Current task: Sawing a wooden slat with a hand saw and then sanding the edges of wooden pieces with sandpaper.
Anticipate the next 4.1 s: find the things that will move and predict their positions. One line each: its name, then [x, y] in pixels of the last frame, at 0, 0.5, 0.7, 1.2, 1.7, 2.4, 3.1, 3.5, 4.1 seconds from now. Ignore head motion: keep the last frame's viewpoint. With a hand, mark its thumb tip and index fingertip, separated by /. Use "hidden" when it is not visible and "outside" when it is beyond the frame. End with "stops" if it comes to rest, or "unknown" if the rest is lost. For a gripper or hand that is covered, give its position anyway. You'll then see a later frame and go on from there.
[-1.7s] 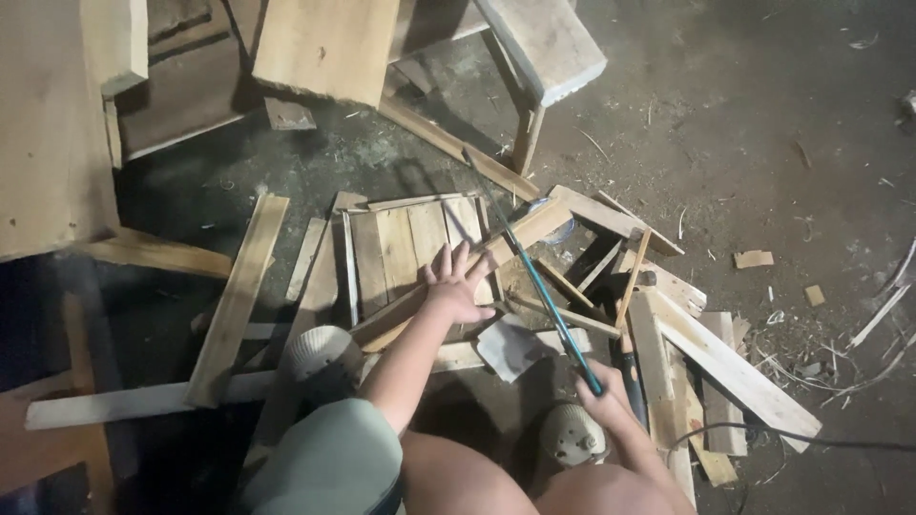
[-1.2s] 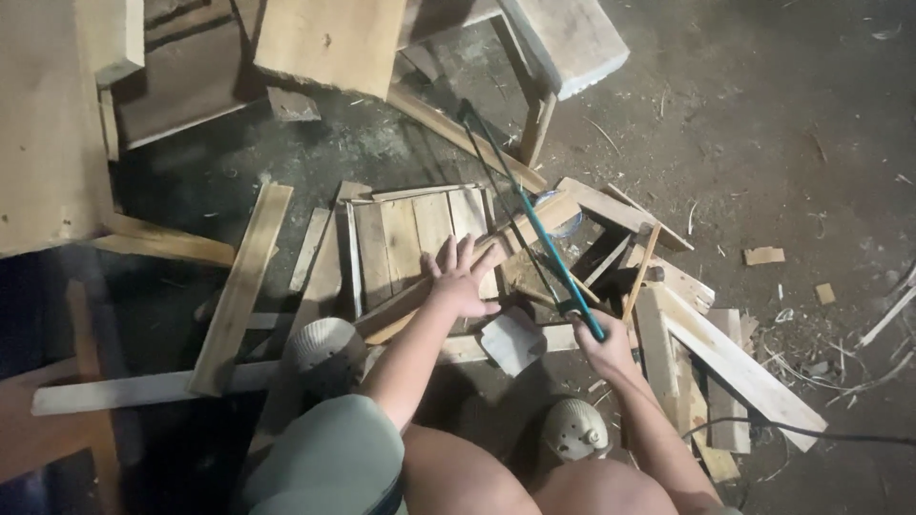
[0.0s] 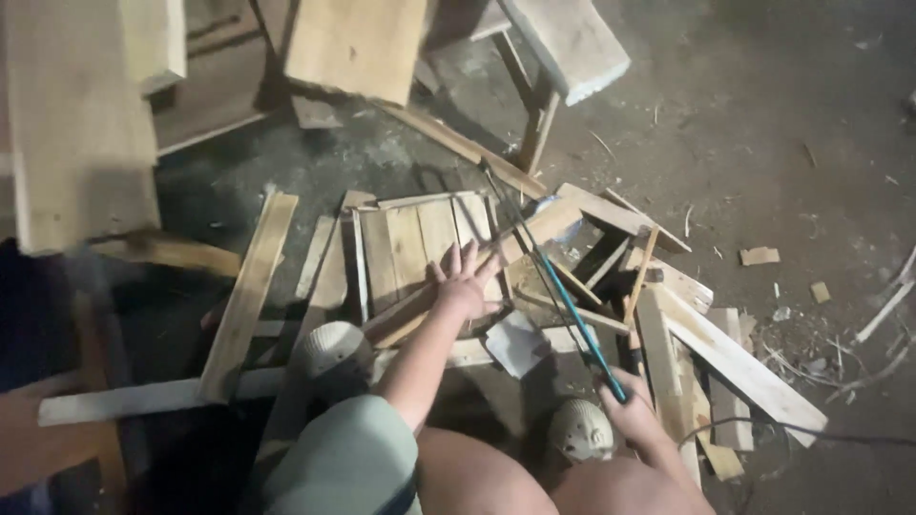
teal hacksaw: [558, 289] [557, 266] [528, 248] [535, 230] [556, 277] [558, 270] [557, 274] [552, 267] [648, 351]
left hand: [500, 305]/[494, 255] [502, 311]/[495, 256] [501, 311]/[493, 257] [505, 308]/[496, 255] [508, 313]/[499, 256] [484, 296]/[483, 247] [436, 310]/[428, 274] [436, 314]/[429, 279] [440, 322]/[420, 270]
right hand: [602, 390]/[592, 385] [603, 361]/[598, 353] [566, 334]/[563, 335] [572, 329]/[569, 334] [604, 376]/[595, 369] [601, 379]/[592, 376] [605, 377]/[598, 367] [604, 377]/[604, 370] [640, 426]/[644, 420]

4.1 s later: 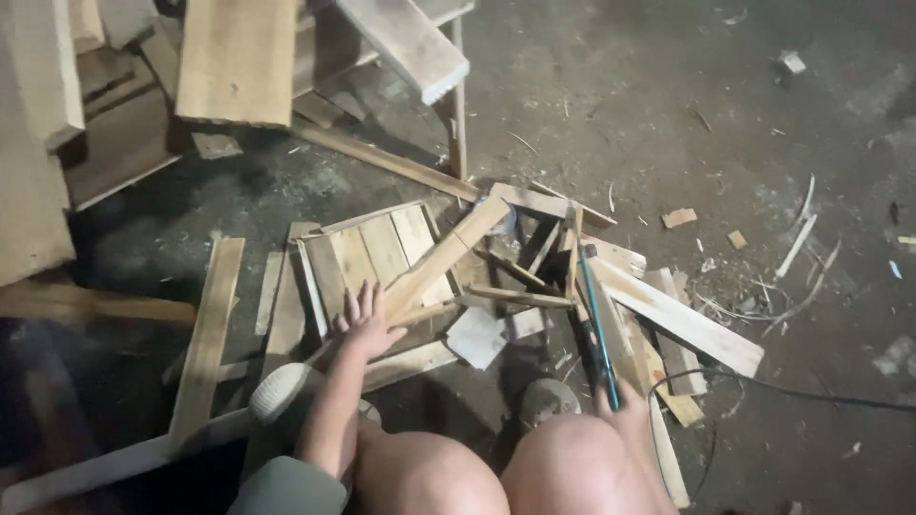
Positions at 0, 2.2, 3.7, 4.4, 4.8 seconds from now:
teal hacksaw: [598, 323] [604, 258] stops
grey sandpaper piece: [477, 336] [494, 226] [504, 206] [483, 211] [462, 220]
light wooden slat with a saw cut: [412, 285] [400, 299] [409, 292] stops
right hand: [602, 394]/[606, 387] [500, 269]/[480, 240] [496, 252]/[491, 218] [494, 248]/[476, 225] [469, 255]/[458, 236]

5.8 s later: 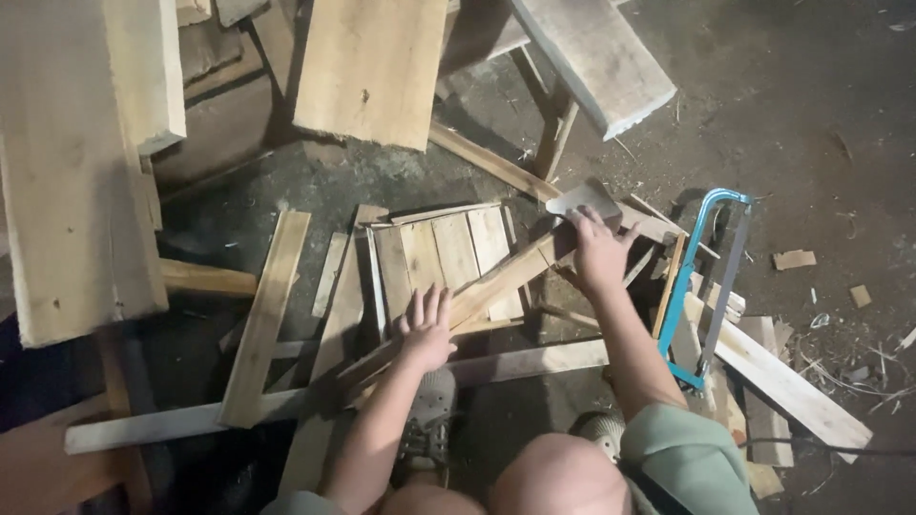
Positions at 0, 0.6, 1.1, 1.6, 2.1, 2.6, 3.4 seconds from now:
grey sandpaper piece: [582, 205] [512, 274] [543, 253] [582, 227] [596, 226] [589, 231] [518, 271]
right hand: [581, 246]/[571, 218] [526, 301]/[521, 281] [551, 291]/[545, 262] [568, 271]/[561, 243] [576, 275]/[578, 239] [587, 282]/[573, 241] [537, 307]/[531, 271]

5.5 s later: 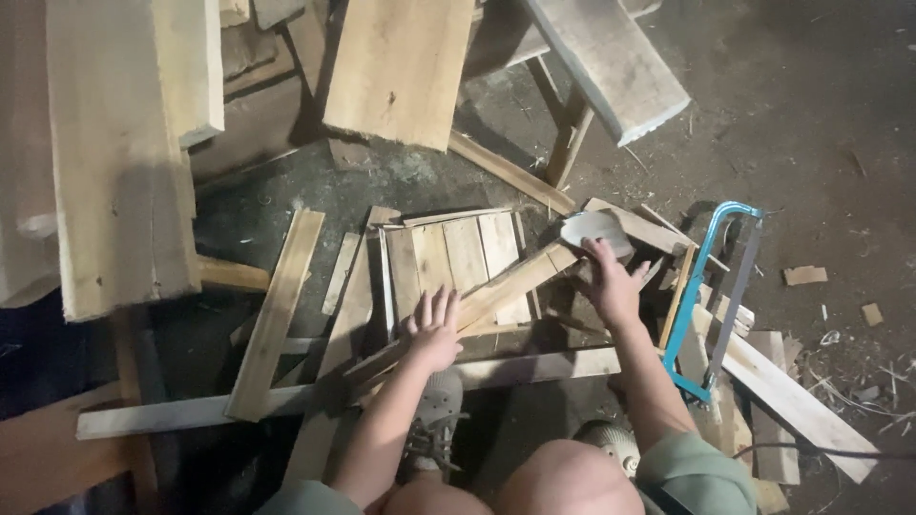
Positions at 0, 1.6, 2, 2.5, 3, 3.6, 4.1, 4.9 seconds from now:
grey sandpaper piece: [594, 233] [597, 233] [584, 237] [591, 234] [593, 233] [570, 245] [540, 264] [600, 230]
right hand: [580, 285]/[582, 248] [577, 285]/[588, 244] [568, 299]/[572, 256] [579, 284]/[575, 248] [582, 274]/[576, 246] [572, 286]/[564, 254] [548, 304]/[541, 273] [583, 273]/[591, 237]

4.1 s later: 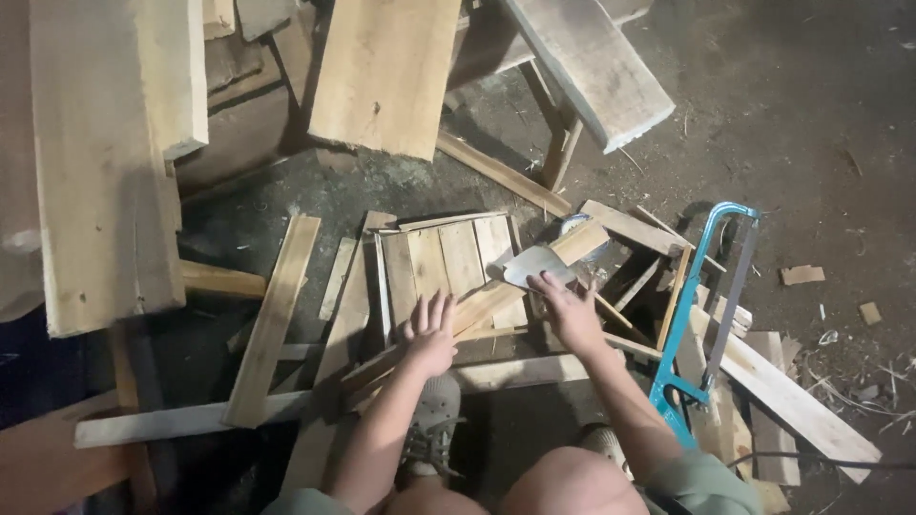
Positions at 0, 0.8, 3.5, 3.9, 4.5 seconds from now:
grey sandpaper piece: [537, 267] [596, 232] [567, 252] [568, 251] [571, 242]
right hand: [546, 308]/[538, 276] [579, 276]/[588, 239] [570, 302]/[555, 271] [566, 297]/[559, 263] [563, 283]/[557, 254]

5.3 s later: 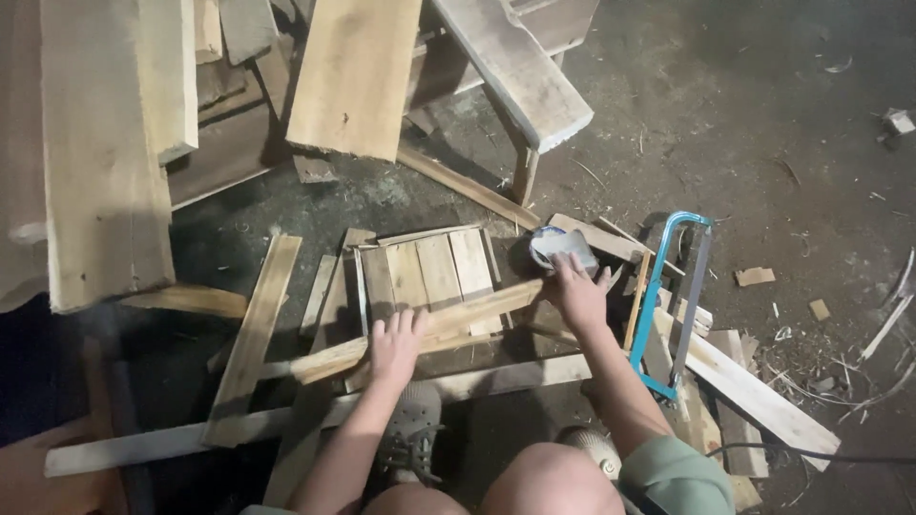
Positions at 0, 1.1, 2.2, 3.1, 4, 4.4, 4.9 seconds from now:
grey sandpaper piece: [561, 252] [559, 281] [569, 254] [555, 268] [499, 294] [507, 292] [554, 274]
light wooden slat with a saw cut: [437, 325] [451, 340] [452, 328] stops
left hand: [417, 332]/[423, 312] [441, 360]/[444, 328] [445, 353]/[431, 313] stops
right hand: [553, 300]/[553, 259] [570, 322]/[553, 289] [567, 298]/[553, 267] [561, 312]/[543, 282] [519, 325]/[502, 302] [523, 334]/[509, 304] [558, 313]/[544, 284]

